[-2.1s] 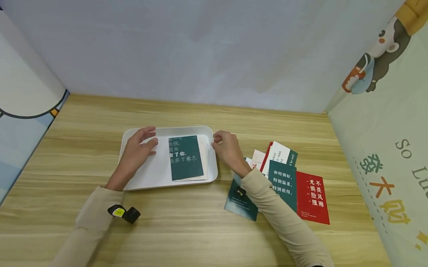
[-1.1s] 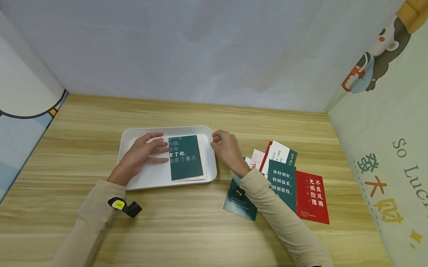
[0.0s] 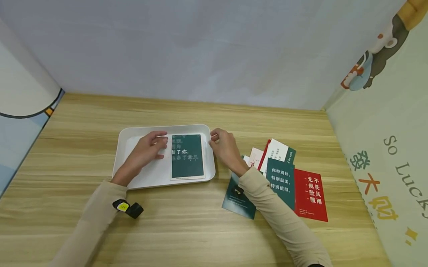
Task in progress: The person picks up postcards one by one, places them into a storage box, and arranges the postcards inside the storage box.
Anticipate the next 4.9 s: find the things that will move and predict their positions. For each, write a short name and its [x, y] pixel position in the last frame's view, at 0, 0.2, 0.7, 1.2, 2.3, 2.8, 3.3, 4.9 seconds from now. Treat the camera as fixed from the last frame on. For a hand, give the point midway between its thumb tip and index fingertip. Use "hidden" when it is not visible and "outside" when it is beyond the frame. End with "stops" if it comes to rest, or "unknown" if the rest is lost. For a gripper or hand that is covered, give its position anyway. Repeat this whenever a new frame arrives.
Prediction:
left hand: [166, 136] [150, 131] [115, 134] [120, 141] [123, 146] stops
right hand: [207, 138] [208, 138] [208, 138] [208, 138] [218, 139] [249, 145] [287, 159] [313, 181]

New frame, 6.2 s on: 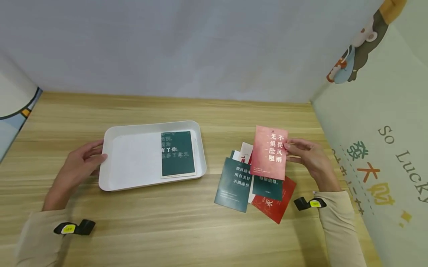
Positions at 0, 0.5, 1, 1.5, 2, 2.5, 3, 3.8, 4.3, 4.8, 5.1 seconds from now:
red postcard with vertical white text: [270, 153] [232, 142] [197, 144] [179, 148] [177, 151] [179, 153] stops
green postcard with centered white text: [267, 185] [267, 185] [267, 185] [267, 185] [267, 185] [267, 185] [267, 185] [267, 185] [268, 174] [273, 175] [276, 175]
right hand: [278, 144] [245, 133] [212, 132] [194, 134] [190, 137] [195, 135] [218, 130] [272, 152] [274, 162] [264, 165] [270, 162]

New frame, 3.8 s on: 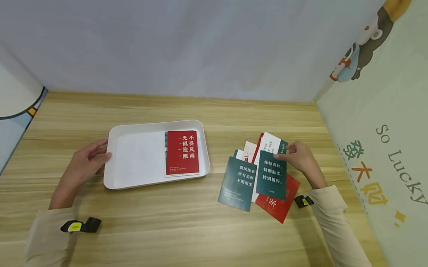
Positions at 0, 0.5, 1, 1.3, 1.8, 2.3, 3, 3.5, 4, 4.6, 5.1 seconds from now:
green postcard with centered white text: [272, 175] [272, 175] [274, 175] [277, 176] [279, 175] [279, 173] [269, 161] [245, 149] [219, 145] [195, 145] [184, 150]
right hand: [275, 151] [278, 161] [268, 164] [274, 161] [281, 160] [281, 157] [277, 148] [257, 135] [233, 130] [209, 129] [197, 132]

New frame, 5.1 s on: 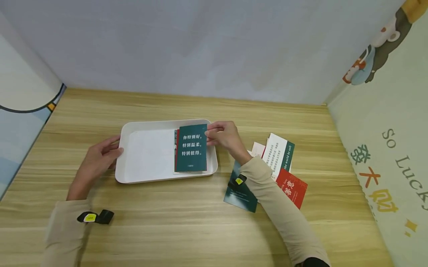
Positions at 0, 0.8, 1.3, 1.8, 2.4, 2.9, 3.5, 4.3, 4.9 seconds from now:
green postcard with right-aligned white text: [241, 186] [241, 186] [241, 186] [241, 186] [244, 184] [242, 185] [244, 178] [245, 172] [237, 158]
right hand: [205, 132] [216, 127] [232, 139] [245, 157] [250, 167] [249, 168] [251, 159] [252, 151] [245, 139]

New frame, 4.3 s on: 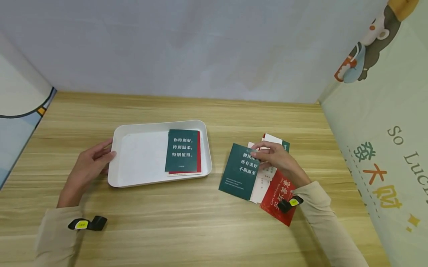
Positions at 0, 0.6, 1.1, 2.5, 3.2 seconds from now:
green postcard with right-aligned white text: [240, 172] [232, 158] [213, 149] [189, 159] [187, 162]
left hand: [118, 144] [118, 144] [118, 144] [120, 159] unknown
right hand: [247, 151] [239, 139] [222, 129] [193, 135] unknown

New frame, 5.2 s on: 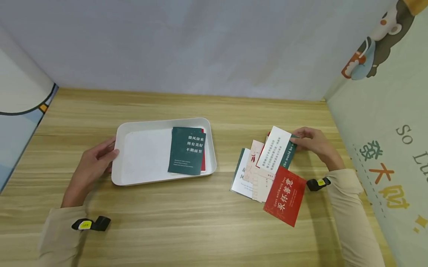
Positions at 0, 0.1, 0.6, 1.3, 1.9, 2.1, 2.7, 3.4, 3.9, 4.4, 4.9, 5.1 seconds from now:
white postcard with green stripe: [278, 151] [278, 151] [276, 146] [260, 138] [233, 135] [227, 134] [198, 136] [188, 145] [186, 150] stops
right hand: [284, 137] [284, 137] [283, 131] [271, 124] [244, 118] [238, 117] [210, 119] [197, 125] [197, 125] [207, 124] [234, 128] [253, 126]

